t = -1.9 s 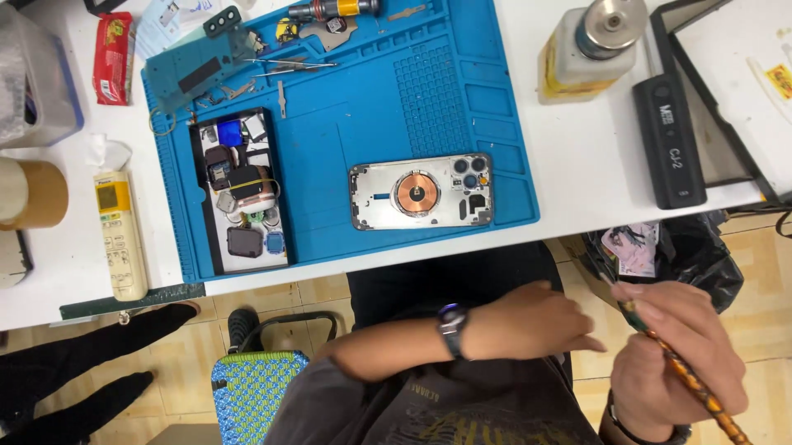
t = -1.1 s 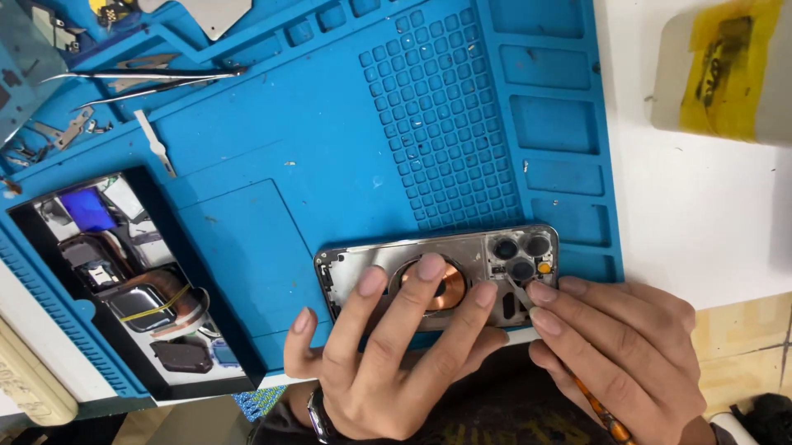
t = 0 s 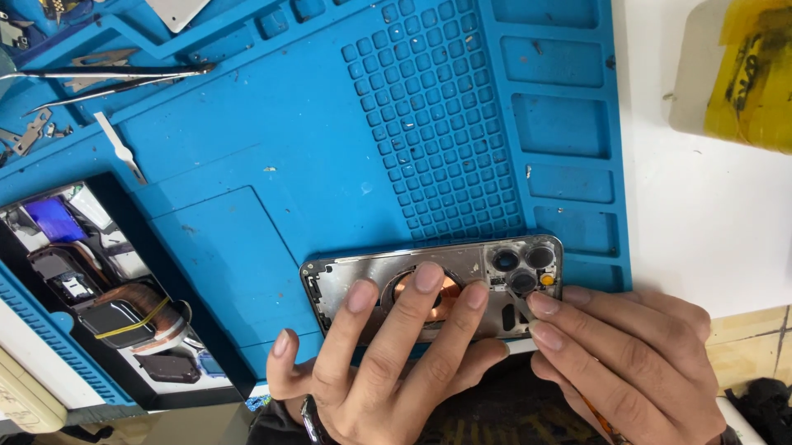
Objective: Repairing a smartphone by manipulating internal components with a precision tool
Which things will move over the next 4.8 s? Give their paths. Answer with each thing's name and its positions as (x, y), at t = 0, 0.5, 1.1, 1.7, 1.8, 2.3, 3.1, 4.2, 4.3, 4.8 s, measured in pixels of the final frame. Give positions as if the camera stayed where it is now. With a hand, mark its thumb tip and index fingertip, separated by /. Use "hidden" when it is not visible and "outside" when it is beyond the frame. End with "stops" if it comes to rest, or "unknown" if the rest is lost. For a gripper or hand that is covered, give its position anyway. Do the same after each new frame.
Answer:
precision knife with orange patterned handle: (577, 388) (577, 388) (587, 386) (585, 386) (584, 384) (583, 387) (591, 392) (595, 397) (599, 398) (602, 400)
right hand: (532, 356)/(536, 330) (530, 353)/(536, 325) (534, 357)/(543, 321) (527, 351)/(539, 320) (527, 351)/(539, 320) (524, 346)/(535, 317) (524, 350)/(538, 320) (527, 341)/(535, 320) (526, 345)/(539, 318) (530, 348)/(543, 321)

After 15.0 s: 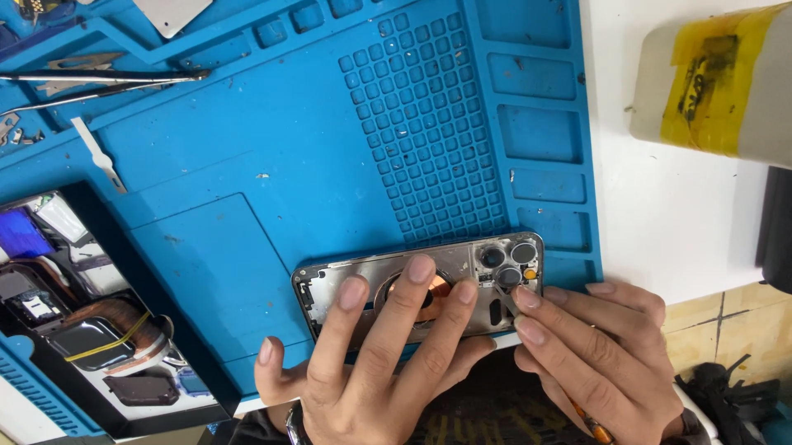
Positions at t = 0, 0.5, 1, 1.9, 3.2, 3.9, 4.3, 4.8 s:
smartphone with exposed back and copper coil: (420, 294) (415, 296) (412, 296) (413, 297) (411, 297) (413, 298) (445, 398) (462, 422)
precision knife with orange patterned handle: (568, 397) (566, 391) (564, 391) (564, 393) (575, 389) (590, 397) outside outside
left hand: (500, 336)/(464, 283) (497, 333)/(461, 282) (489, 329)/(456, 282) (494, 334)/(460, 285) (488, 337)/(460, 285) (487, 341)/(462, 283) outside outside
right hand: (518, 349)/(524, 325) (514, 355)/(523, 323) (510, 354)/(523, 323) (509, 345)/(519, 324) (506, 348)/(518, 318) (516, 350)/(523, 317) outside outside

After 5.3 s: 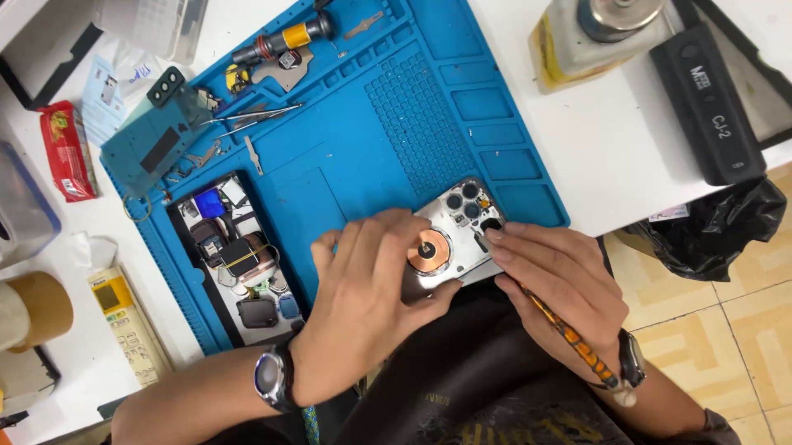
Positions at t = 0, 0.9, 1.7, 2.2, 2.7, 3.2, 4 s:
smartphone with exposed back and copper coil: (428, 248) (419, 231) (416, 231) stops
precision knife with orange patterned handle: (559, 324) (511, 273) (503, 269) (501, 268) (499, 264) (498, 265) (497, 257)
left hand: (451, 281)/(423, 231) (453, 258)/(425, 213) (451, 260)/(437, 216) (446, 261)/(438, 216) (445, 261)/(438, 214) (446, 258)/(437, 213) (441, 251)/(434, 211)
right hand: (491, 274)/(496, 257) (473, 256)/(472, 235) (469, 255)/(466, 238) (468, 254)/(465, 234) (464, 250)/(462, 232) (463, 250)/(463, 229) (462, 261)/(460, 223)

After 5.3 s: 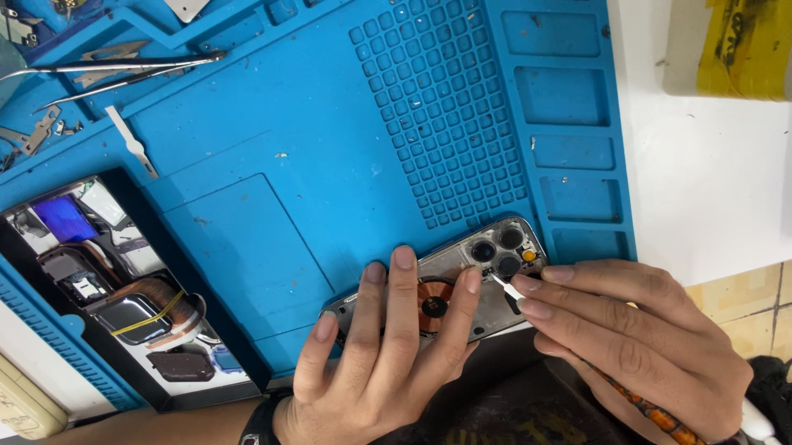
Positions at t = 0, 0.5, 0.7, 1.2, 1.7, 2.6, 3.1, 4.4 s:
left hand: (479, 330)/(475, 272) (478, 333)/(473, 266) (479, 324)/(473, 267) (480, 330)/(474, 269) (482, 348)/(475, 268) (483, 352)/(471, 268) (477, 353)/(468, 272) (475, 353)/(468, 269)

